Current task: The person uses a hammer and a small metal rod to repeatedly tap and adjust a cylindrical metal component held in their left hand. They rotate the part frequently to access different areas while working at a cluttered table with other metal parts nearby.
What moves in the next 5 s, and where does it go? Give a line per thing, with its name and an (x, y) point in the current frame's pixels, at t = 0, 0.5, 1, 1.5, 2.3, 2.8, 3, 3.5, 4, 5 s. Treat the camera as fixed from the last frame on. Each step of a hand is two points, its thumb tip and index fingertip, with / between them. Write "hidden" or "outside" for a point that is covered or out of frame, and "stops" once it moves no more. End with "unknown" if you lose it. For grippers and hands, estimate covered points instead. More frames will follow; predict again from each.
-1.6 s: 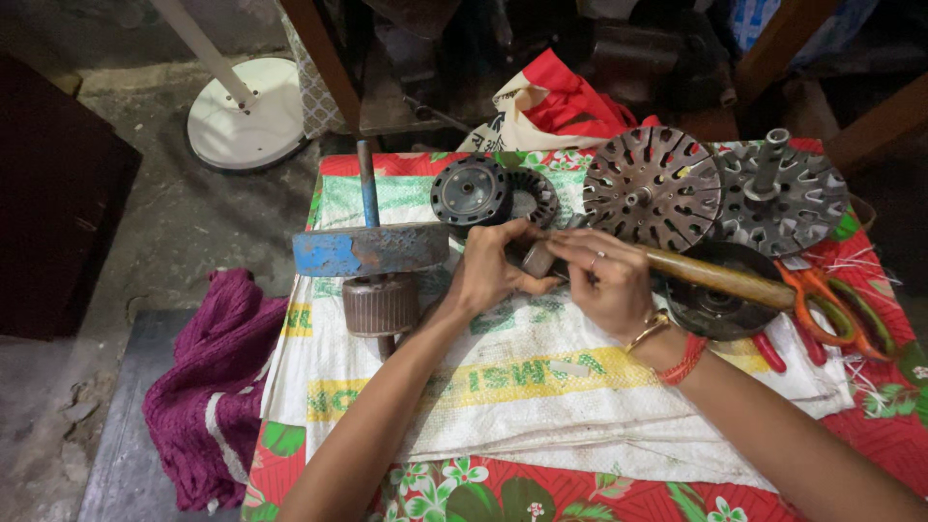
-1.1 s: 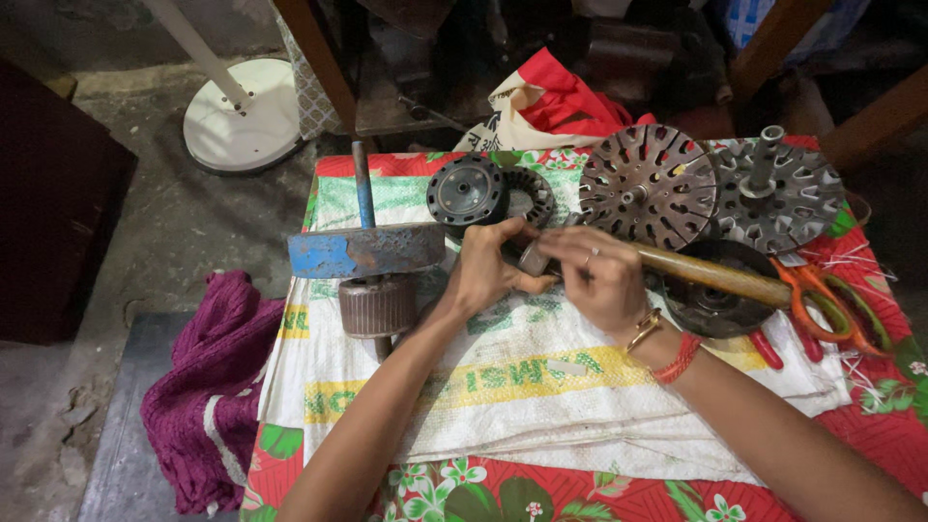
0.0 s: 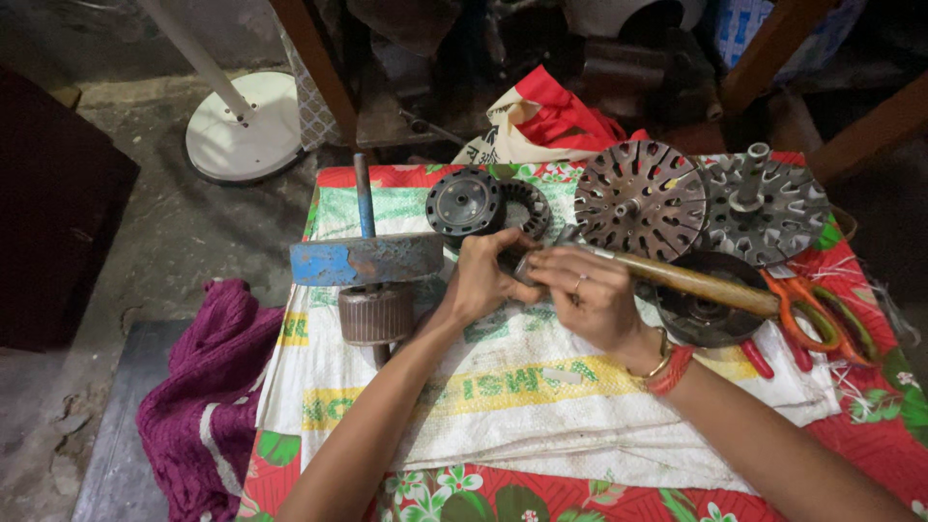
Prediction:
right hand: (557, 268)/(539, 266) (563, 259)/(544, 255) (565, 258)/(544, 252) (559, 267)/(543, 261) (564, 258)/(548, 247) (563, 261)/(543, 254) (557, 271)/(540, 262) (563, 262)/(546, 250) stops

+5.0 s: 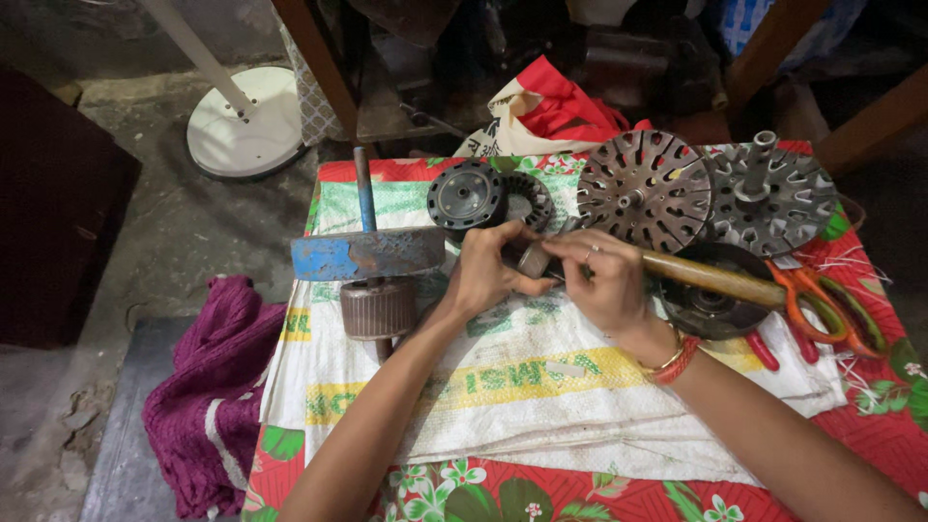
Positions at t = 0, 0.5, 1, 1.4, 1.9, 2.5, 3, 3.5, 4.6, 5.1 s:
right hand: (567, 253)/(551, 245) (557, 267)/(540, 263) (564, 250)/(549, 243) (557, 262)/(538, 254) (560, 267)/(540, 265) (552, 272)/(533, 271) (563, 257)/(545, 253) (557, 270)/(538, 267) (568, 252)/(547, 247) (557, 262)/(539, 264)

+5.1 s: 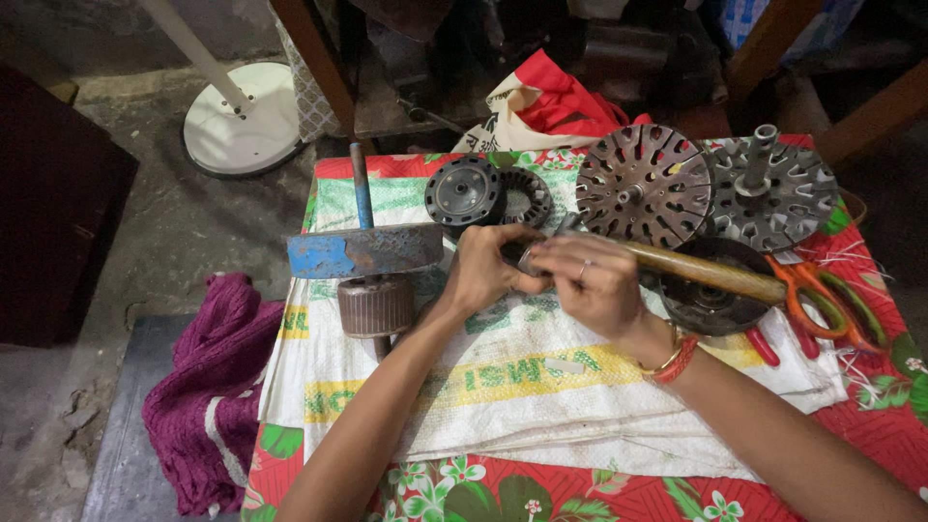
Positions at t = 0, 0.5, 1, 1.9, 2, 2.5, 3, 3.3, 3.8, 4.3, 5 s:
right hand: (556, 259)/(538, 261) (564, 252)/(544, 249) (567, 250)/(546, 246) (570, 245)/(553, 241) (567, 254)/(548, 247) (557, 265)/(539, 264) (568, 248)/(547, 244) (570, 248)/(547, 240) (560, 259)/(540, 260) stops

